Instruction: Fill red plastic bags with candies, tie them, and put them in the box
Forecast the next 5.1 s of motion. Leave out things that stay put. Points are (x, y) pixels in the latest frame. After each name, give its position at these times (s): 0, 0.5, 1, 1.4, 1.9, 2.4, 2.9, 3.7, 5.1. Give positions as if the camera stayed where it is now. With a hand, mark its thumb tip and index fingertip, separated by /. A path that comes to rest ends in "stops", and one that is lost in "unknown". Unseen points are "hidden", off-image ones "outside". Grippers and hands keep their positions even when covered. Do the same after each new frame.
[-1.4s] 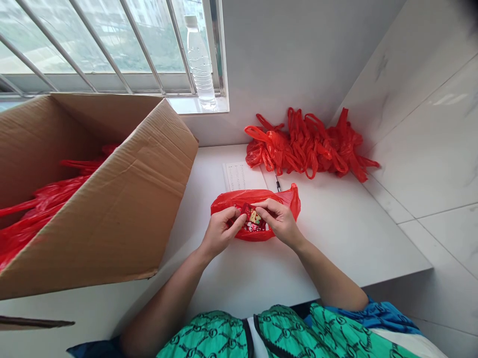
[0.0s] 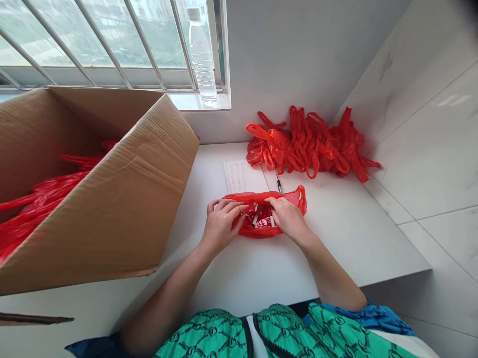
red plastic bag of candies: (260, 217) (261, 216) (263, 215) (263, 215) (263, 215) (263, 215) (263, 215) (262, 217) (264, 201)
left hand: (243, 215)/(249, 208) (243, 218)/(245, 205) (248, 217)/(247, 218) (246, 215)/(243, 220) (243, 213)/(243, 220) (243, 213)/(243, 224) (242, 212)/(241, 225) (243, 213)/(240, 220) unknown
right hand: (277, 210)/(265, 203) (278, 207)/(269, 200) (261, 207)/(253, 206) (260, 205)/(253, 211) (258, 212)/(250, 199) (258, 211)/(255, 196) (261, 207)/(258, 193) (270, 205)/(263, 202) (345, 141)/(332, 144)

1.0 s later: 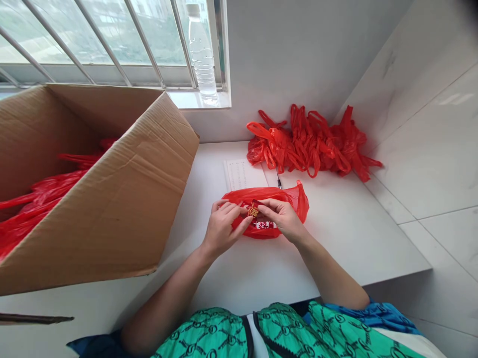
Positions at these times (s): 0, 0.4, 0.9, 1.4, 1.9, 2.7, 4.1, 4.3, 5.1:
red plastic bag of candies: (264, 215) (264, 215) (264, 215) (264, 215) (264, 215) (262, 216) (265, 200) (261, 195) (257, 201)
left hand: (248, 216)/(247, 217) (246, 214)/(244, 219) (244, 212)/(244, 219) (244, 212)/(243, 223) (243, 211)/(241, 224) (243, 212)/(240, 220) unknown
right hand: (261, 206)/(254, 205) (261, 205)/(253, 210) (258, 211)/(250, 198) (259, 210)/(255, 196) (262, 206)/(259, 192) (271, 204)/(264, 201) (348, 140)/(335, 142) (345, 123)/(325, 121) (263, 152)/(257, 147)

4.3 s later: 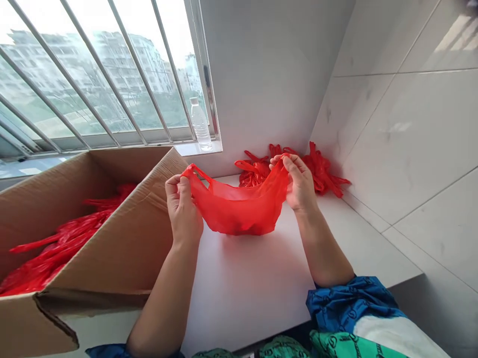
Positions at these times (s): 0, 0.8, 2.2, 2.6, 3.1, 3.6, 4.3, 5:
red plastic bag of candies: (240, 210) (243, 218) (238, 232) (239, 230) (243, 238) (245, 236) (246, 240) (246, 240)
left hand: (186, 177)/(189, 178) (240, 206)/(238, 199) (233, 196)/(245, 202) (223, 200)/(226, 195) (222, 230)/(220, 220) (236, 231)/(237, 216) stops
right hand: (286, 159)/(278, 158) (242, 182)/(239, 179) (240, 205)/(244, 202) (270, 226)/(276, 238) (273, 243)/(270, 217) (241, 235)/(241, 210) (241, 236)/(240, 216) (241, 235)/(241, 217)

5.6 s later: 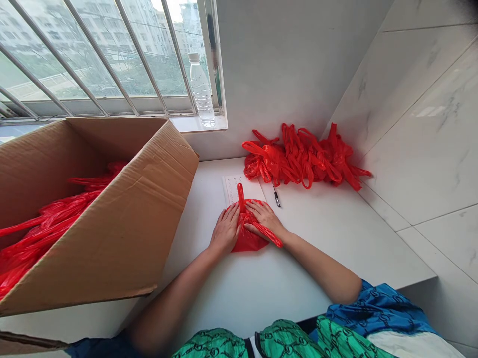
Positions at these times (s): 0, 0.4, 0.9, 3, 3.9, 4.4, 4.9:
red plastic bag of candies: (249, 230) (248, 230) (254, 279) (128, 194) hidden hidden hidden
red plastic bag of candies: (273, 163) (273, 163) (273, 163) (273, 163) (273, 163) (268, 163) (254, 191)
left hand: (241, 222)/(242, 208) (238, 221)/(242, 215) (268, 273)/(257, 257) (132, 190)/(129, 175) unknown
right hand: (245, 225)/(245, 206) (247, 224)/(247, 206) (258, 258)/(265, 258) unknown

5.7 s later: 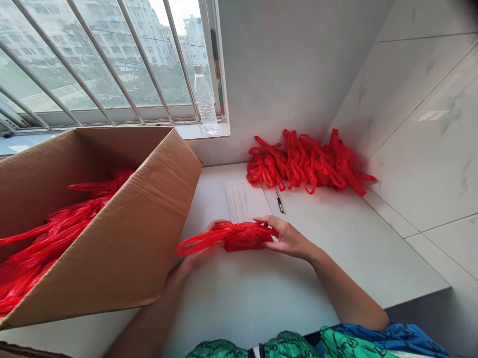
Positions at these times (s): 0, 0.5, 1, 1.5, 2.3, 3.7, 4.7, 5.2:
red plastic bag of candies: (246, 237) (249, 242) (249, 248) (250, 243) (249, 245) (246, 252) stops
left hand: (221, 228)/(224, 221) (234, 237)/(239, 241) (239, 247)/(239, 237) (230, 232)/(233, 230) (247, 254)/(250, 237) (246, 255)/(248, 230) stops
right hand: (264, 242)/(254, 222) (261, 244)/(253, 224) (263, 246)/(265, 239) (268, 233)/(266, 224) (261, 247)/(256, 227) (241, 255)/(241, 225) stops

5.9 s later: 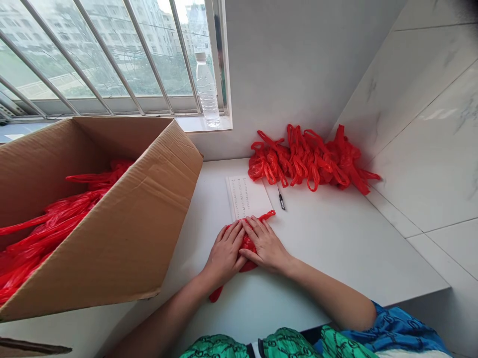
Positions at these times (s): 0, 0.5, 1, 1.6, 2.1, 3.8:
red plastic bag of candies: (246, 249) (245, 249) (247, 251) (251, 261) (243, 270) (269, 253)
left hand: (245, 250)/(249, 227) (245, 250)/(248, 228) (247, 251)/(250, 229) (252, 255)/(247, 255) (238, 267)/(235, 269) (278, 256)/(281, 232)
right hand: (240, 251)/(242, 222) (240, 250)/(242, 222) (242, 251)/(242, 224) (261, 239)/(259, 234) (259, 235)/(258, 240) (257, 235)/(261, 222)

